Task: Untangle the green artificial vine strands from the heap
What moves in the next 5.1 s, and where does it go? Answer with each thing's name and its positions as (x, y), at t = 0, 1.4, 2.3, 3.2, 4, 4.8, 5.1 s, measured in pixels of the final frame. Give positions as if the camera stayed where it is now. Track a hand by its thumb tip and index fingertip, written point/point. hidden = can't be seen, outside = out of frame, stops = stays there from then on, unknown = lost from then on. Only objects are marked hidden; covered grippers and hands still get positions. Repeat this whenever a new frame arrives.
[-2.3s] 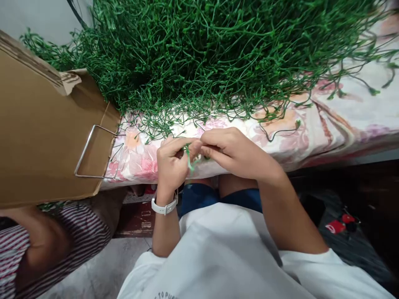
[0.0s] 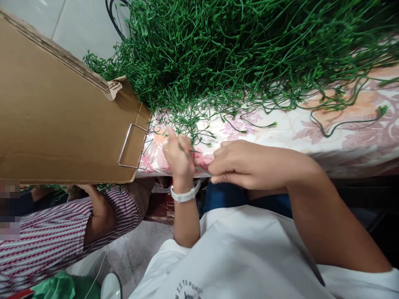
green artificial vine sprig: (192, 151) (190, 158) (198, 149) (185, 155) (172, 155) (185, 171) (190, 164)
left hand: (168, 126)/(182, 156) (171, 146)/(204, 165) (180, 138)/(207, 161) (141, 142)/(175, 157) (123, 147)/(159, 123) (121, 148)/(150, 161) (132, 134)/(153, 147)
right hand: (210, 177)/(229, 182) (218, 143)/(224, 147) (239, 130)/(246, 141) (273, 92)/(280, 72) (195, 149)/(199, 149) (287, 74)/(299, 82) unknown

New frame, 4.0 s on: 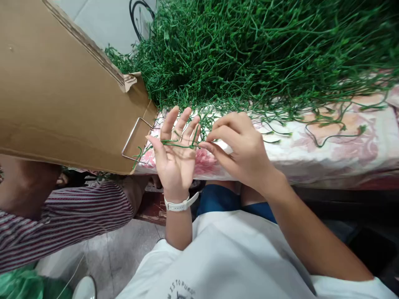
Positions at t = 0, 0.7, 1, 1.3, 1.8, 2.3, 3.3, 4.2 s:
green artificial vine sprig: (184, 145) (189, 165) (194, 160) (198, 159) (192, 149) (186, 26) (188, 58) (149, 56)
left hand: (142, 131)/(177, 115) (133, 135)/(156, 152) (143, 124)/(162, 139) (157, 122)/(179, 119) (149, 95)/(175, 85) outside (161, 7)/(188, 6) (110, 7)/(140, 12)
right hand: (205, 143)/(208, 144) (290, 87)/(300, 95) unknown

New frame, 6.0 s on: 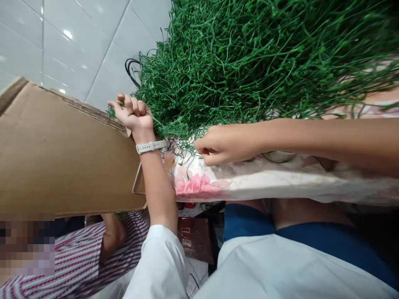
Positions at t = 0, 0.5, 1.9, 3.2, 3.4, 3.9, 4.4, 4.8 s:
green artificial vine sprig: (132, 112) (173, 98) (145, 99) (170, 102) (175, 102) (188, 110) (164, 110) (165, 104)
left hand: (108, 87)/(140, 94) (163, 67)/(183, 94) (156, 84)/(160, 98) unknown
right hand: (210, 156)/(215, 156) (201, 118)/(208, 116) (196, 148)/(201, 153) (191, 113)/(198, 113) (192, 104)/(200, 107) (197, 107)/(214, 110) (192, 133)/(206, 132) (207, 94)/(203, 81)

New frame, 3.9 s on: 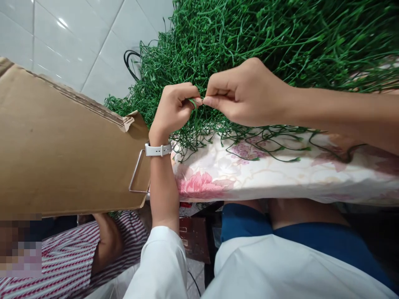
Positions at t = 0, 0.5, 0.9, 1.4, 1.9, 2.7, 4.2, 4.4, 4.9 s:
green artificial vine sprig: (193, 103) (167, 101) (169, 95) (172, 99) (156, 86) (184, 75) (153, 94) (148, 94) (155, 96)
left hand: (203, 99)/(195, 111) (180, 84)/(187, 86) (200, 102)/(196, 69) (202, 101)/(199, 66) (163, 77)/(171, 57) (163, 62)/(187, 50) (145, 77)/(148, 82) (140, 80)/(141, 81) (142, 69)/(150, 77)
right hand: (204, 99)/(222, 103) (198, 127)/(212, 127) (215, 84)/(212, 70) (208, 93)/(212, 96) (209, 95)/(210, 93) (199, 113)/(211, 120) (196, 132)/(223, 132) (193, 126)/(217, 129) (194, 98)/(207, 115)

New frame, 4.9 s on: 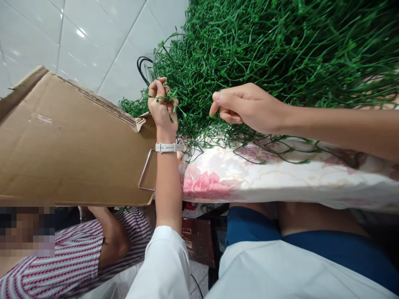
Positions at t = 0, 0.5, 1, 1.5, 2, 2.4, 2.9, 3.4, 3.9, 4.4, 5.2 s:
green artificial vine sprig: (167, 100) (202, 106) (159, 110) (187, 87) (210, 84) (198, 69) (180, 71) (194, 71) (202, 77) (206, 78) (172, 78)
left hand: (157, 75)/(164, 82) (204, 81)/(201, 82) (156, 83)/(161, 88) (189, 79)/(194, 78) (211, 86)/(211, 85) (190, 79)/(189, 78) (178, 77)/(183, 81) (193, 78)/(197, 82) (202, 81)/(202, 82) (207, 83)/(206, 84) (165, 84)/(170, 76)
right hand: (205, 102)/(216, 118) (203, 116)/(225, 121) (210, 147)/(219, 150) (223, 104)/(213, 112) (210, 118)/(222, 122) (214, 124)/(223, 127) (211, 124)/(219, 124) (211, 89)/(227, 108) (210, 112)/(228, 122) (208, 124)/(226, 128) (210, 102)/(217, 118)

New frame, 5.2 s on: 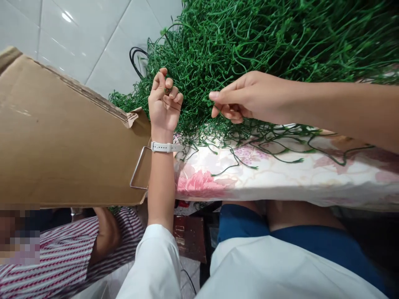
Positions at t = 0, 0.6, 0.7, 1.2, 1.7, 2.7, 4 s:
green artificial vine sprig: (166, 71) (163, 74) (161, 70) (177, 48) (217, 84) hidden hidden
left hand: (159, 77)/(164, 67) (164, 72)/(166, 73) (164, 71)/(166, 73) (165, 81)/(171, 87) (191, 84)/(194, 93) (138, 74)/(225, 44) (135, 77)/(237, 77)
right hand: (206, 97)/(213, 115) (207, 98)/(200, 118) (203, 90)/(190, 125) (197, 87)/(183, 137) outside/(193, 115) unknown

